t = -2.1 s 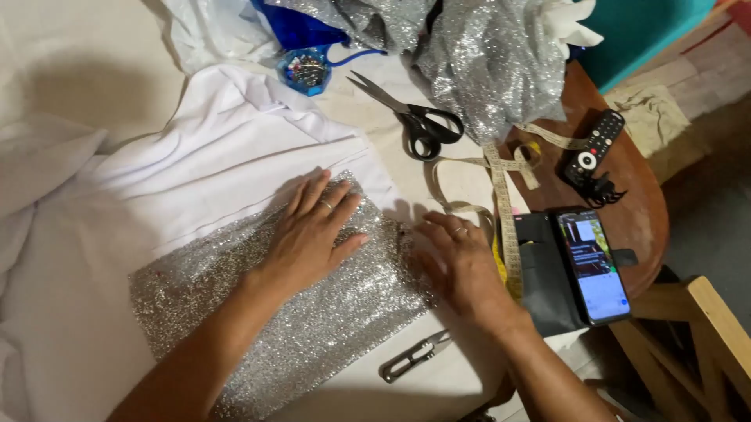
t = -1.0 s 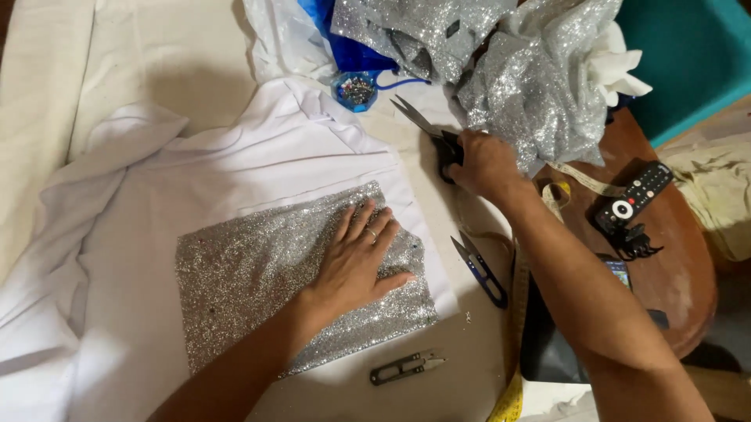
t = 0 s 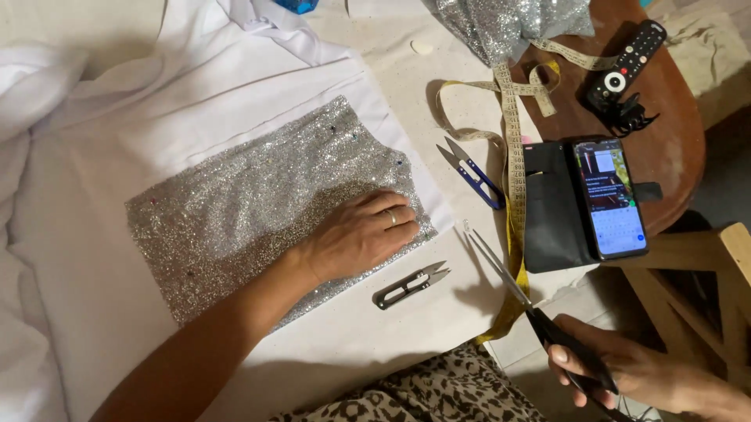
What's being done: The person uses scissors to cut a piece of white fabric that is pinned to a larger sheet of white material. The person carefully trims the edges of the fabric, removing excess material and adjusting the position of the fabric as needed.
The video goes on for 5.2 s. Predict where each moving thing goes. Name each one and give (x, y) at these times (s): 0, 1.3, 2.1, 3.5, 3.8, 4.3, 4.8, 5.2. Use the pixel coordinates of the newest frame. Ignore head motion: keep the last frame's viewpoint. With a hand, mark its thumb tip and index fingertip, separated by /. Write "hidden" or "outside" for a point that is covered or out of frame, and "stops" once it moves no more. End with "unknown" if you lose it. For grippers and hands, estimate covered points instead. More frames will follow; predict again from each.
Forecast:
large black-handled scissors: (534, 314) (460, 261) (458, 262) (450, 255) (449, 255) (444, 250) (446, 253) (434, 243)
left hand: (404, 234)/(415, 227) (400, 220)/(407, 213) stops
right hand: (548, 351)/(553, 364) (475, 306)/(482, 329) (469, 307)/(482, 326) (465, 294)/(442, 307) (462, 298)/(477, 326) (456, 295)/(476, 321) (458, 297)/(465, 322) (443, 287)/(454, 316)

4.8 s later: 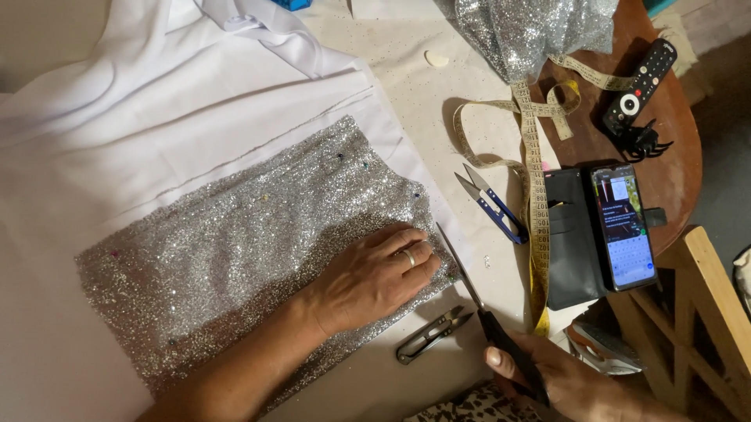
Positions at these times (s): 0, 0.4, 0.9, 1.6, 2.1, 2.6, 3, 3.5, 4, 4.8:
large black-handled scissors: (483, 311) (480, 307) (480, 307) (478, 301) (471, 297) (470, 293) (462, 290) (461, 289) (450, 283) (451, 281)
left hand: (420, 266)/(434, 259) (420, 267)/(432, 260) (420, 264)/(429, 259) (432, 272)/(424, 241) (428, 270)/(421, 237) stops
right hand: (490, 350)/(493, 373) (479, 347)/(485, 370) (482, 350)/(499, 374) (477, 337)/(467, 354) (475, 334)/(495, 368) (466, 334)/(494, 366) (462, 327)/(487, 372) (456, 327)/(482, 365) (444, 315)/(467, 371) (440, 308)/(467, 362)

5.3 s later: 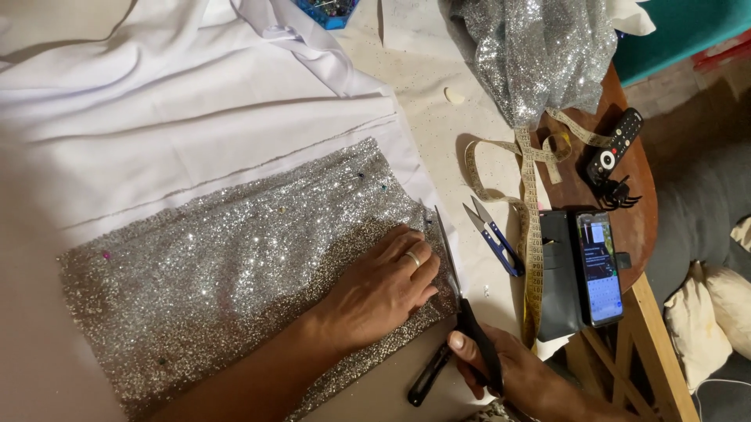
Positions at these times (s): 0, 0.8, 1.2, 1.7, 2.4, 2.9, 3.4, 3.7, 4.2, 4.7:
large black-handled scissors: (461, 299) (460, 296) (460, 295) (460, 296) (456, 290) (454, 286) (452, 282) (451, 281) stops
left hand: (433, 289)/(433, 261) (431, 288)/(433, 257) (429, 288)/(433, 259) (429, 289)/(437, 247) (429, 290)/(440, 248) (420, 284)/(442, 246) stops
right hand: (452, 334)/(473, 384) (452, 321)/(469, 380) (450, 321)/(464, 380) (453, 323)/(466, 382) (448, 316)/(460, 372) (445, 307)/(456, 373) (443, 308)/(452, 368) (441, 303)/(453, 374) (444, 294)/(444, 350) (440, 295)/(443, 361)

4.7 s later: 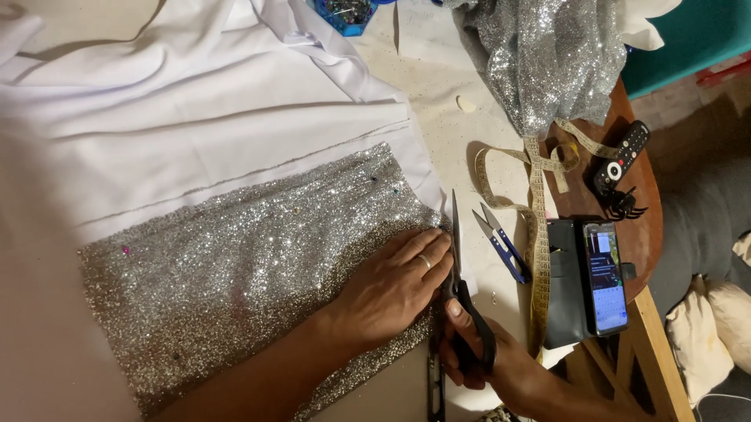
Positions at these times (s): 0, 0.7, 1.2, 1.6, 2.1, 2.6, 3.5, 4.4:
large black-handled scissors: (459, 281) (459, 277) (458, 275) (459, 271) (458, 271) (459, 267) (461, 269) (500, 339)
left hand: (431, 287)/(454, 253) (446, 298)/(455, 254) (439, 293)/(455, 253) (440, 292)/(453, 252) (441, 290)/(456, 254) (442, 292)/(454, 253) (423, 274)/(434, 267) (449, 304)/(450, 244)
right hand: (451, 299)/(452, 364) (450, 296)/(456, 356) (451, 289)/(450, 340) (452, 286)/(451, 332) (449, 285)/(451, 346) (453, 279)/(449, 334) (447, 295)/(458, 350) (505, 366)/(497, 395)

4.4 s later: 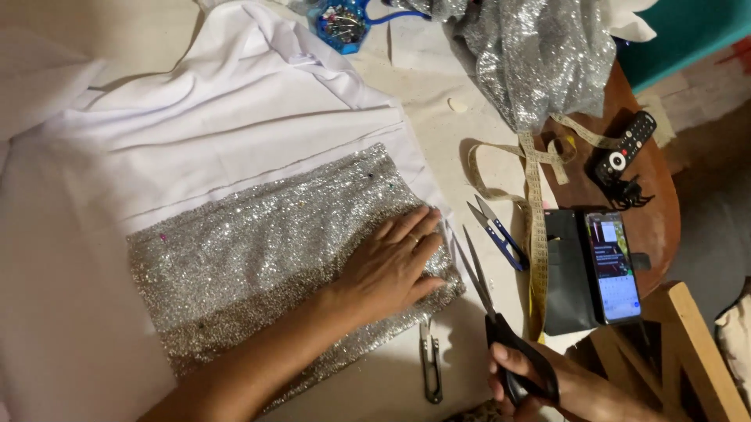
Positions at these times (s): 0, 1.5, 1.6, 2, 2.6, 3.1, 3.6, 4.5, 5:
large black-handled scissors: (493, 318) (534, 148) (555, 157) (540, 308) (512, 306) (487, 278) (474, 253) stops
white fabric strip: (456, 251) (456, 251) (456, 251) (456, 251) (491, 202) stops
left hand: (442, 285)/(441, 230) (475, 302)/(455, 264) (473, 289)/(460, 248) (451, 231)/(463, 215) (449, 217)/(444, 209) (455, 213)/(459, 214) (456, 209)/(458, 211) (455, 214)/(465, 212) (454, 214)/(467, 212)
right hand: (495, 341)/(492, 372) (521, 188)/(533, 166) (536, 202)/(559, 204) (570, 352)/(541, 355) (529, 343)/(535, 367) (500, 315)/(502, 334) (480, 284)/(479, 306) (480, 289)/(490, 307) (479, 287)/(490, 312)

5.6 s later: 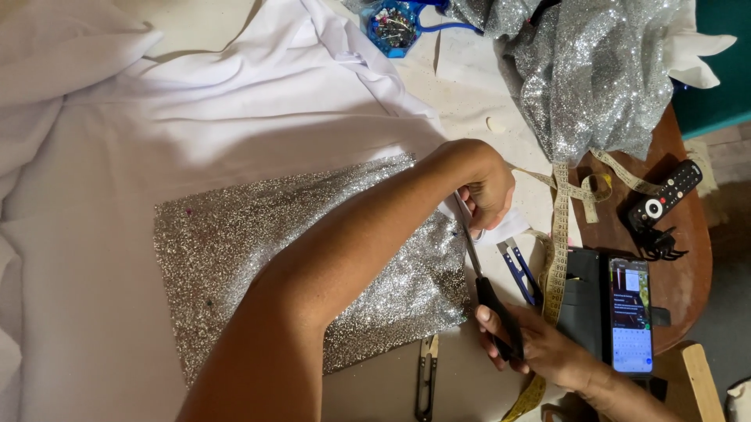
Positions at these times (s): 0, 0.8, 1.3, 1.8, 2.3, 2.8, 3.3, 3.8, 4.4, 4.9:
large black-handled scissors: (481, 279) (479, 272) (478, 267) (477, 262) (479, 262) (487, 273) (516, 373) (518, 395) (528, 401) (526, 400)
left hand: (470, 235)/(484, 233) (472, 234)/(486, 232) (473, 233)/(487, 231) (475, 233)/(488, 231) (475, 230)/(489, 227) (476, 227)/(489, 229) (479, 226)/(493, 230) (489, 220)/(495, 222) (468, 300)/(475, 271) (463, 321)/(472, 321)
right hand: (483, 309)/(491, 343) (477, 300)/(488, 334) (498, 310)/(487, 326) (476, 288)/(484, 318) (485, 297)/(487, 321) (489, 303)/(492, 329) (525, 413)/outside outside outside outside

